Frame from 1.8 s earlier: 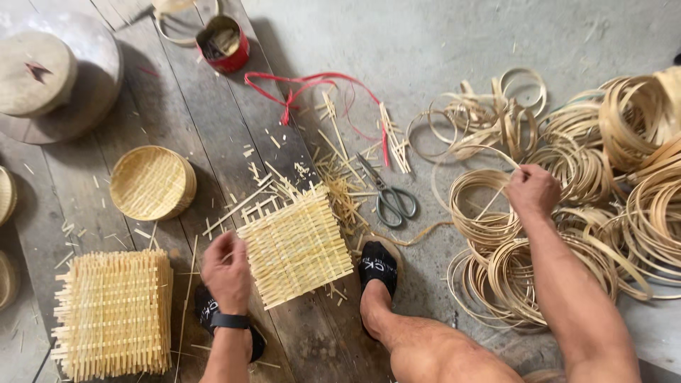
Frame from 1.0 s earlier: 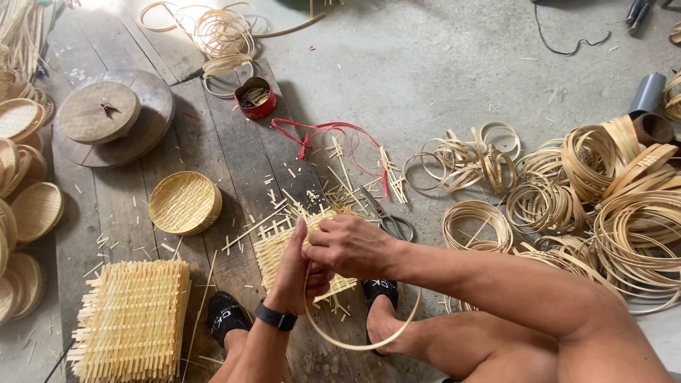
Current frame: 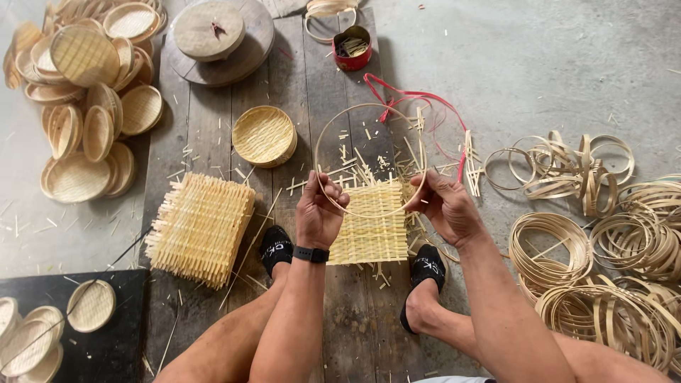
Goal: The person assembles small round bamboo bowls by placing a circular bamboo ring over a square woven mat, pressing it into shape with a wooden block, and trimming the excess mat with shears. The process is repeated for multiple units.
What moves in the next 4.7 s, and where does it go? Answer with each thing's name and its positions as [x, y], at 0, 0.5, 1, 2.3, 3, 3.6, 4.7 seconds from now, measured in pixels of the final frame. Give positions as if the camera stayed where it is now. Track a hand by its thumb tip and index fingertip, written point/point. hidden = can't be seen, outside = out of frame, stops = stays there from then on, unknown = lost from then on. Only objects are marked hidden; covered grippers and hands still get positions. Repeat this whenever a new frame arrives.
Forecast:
thin bamboo ring: [370, 160] [380, 212] [365, 222] [363, 227] [363, 228] [370, 220] [378, 201]
square woven bamboo mat: [367, 223] [367, 223] [367, 223] [367, 223] [367, 223] [372, 209] [380, 197]
left hand: [309, 174]/[322, 178] [333, 179]/[333, 199] [325, 212]/[326, 213] [329, 226]/[326, 223] [329, 230]/[327, 229] [360, 195]/[362, 193] [370, 212]/[370, 198]
right hand: [437, 167]/[414, 177] [427, 167]/[426, 190] [399, 212]/[402, 210] [395, 220]/[399, 213] [387, 222]/[392, 205] [352, 255]/[348, 220] [497, 188]/[502, 192]

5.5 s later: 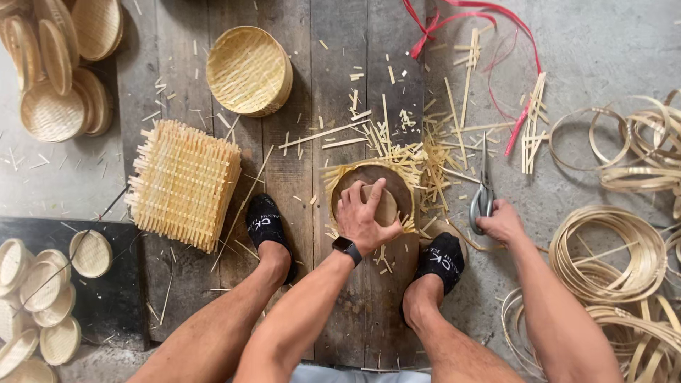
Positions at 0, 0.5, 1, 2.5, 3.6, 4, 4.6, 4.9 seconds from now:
round wooden block with knob: [375, 201] [378, 209] [375, 211] [380, 211] stops
grey metal shears: [483, 195] [447, 206] [438, 202] [430, 193] [433, 197] stops
left hand: [397, 223]/[382, 179] [398, 236]/[376, 186] [392, 232]/[382, 187] [382, 235]/[390, 190] [387, 239]/[389, 189] [394, 235]/[383, 184] stops
right hand: [476, 221]/[486, 209] [448, 222]/[469, 203] [454, 210]/[464, 206] [448, 210]/[460, 197] [444, 199]/[459, 200] [450, 198]/[458, 197] [454, 202]/[466, 204] [451, 202]/[456, 195]

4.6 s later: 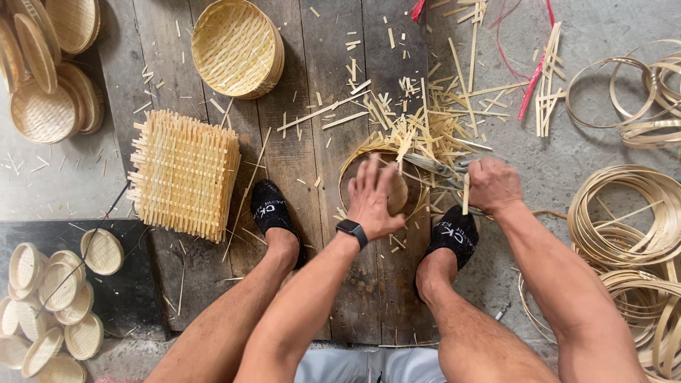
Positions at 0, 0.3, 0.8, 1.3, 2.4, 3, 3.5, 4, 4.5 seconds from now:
round wooden block with knob: [384, 189] [387, 192] [385, 191] [385, 191] [388, 196] [388, 203] [388, 203] [387, 202] [387, 192]
grey metal shears: [447, 171] [446, 167] [442, 170] [437, 170] [507, 150] stops
left hand: [399, 216]/[390, 161] [403, 216]/[398, 162] [401, 218]/[405, 169] [397, 226]/[411, 179] [404, 196]/[384, 162] [396, 163]/[391, 160] [354, 164]/[353, 161] [351, 187]/[346, 186] [359, 212]/[365, 209]
right hand: [464, 173]/[477, 175] [462, 173]/[467, 165] [450, 187]/[472, 166] [447, 185]/[470, 170] [496, 179]/[527, 160] [421, 190]/[425, 189] [424, 200]/[432, 202] [423, 199]/[427, 200] [418, 210]/[421, 209]

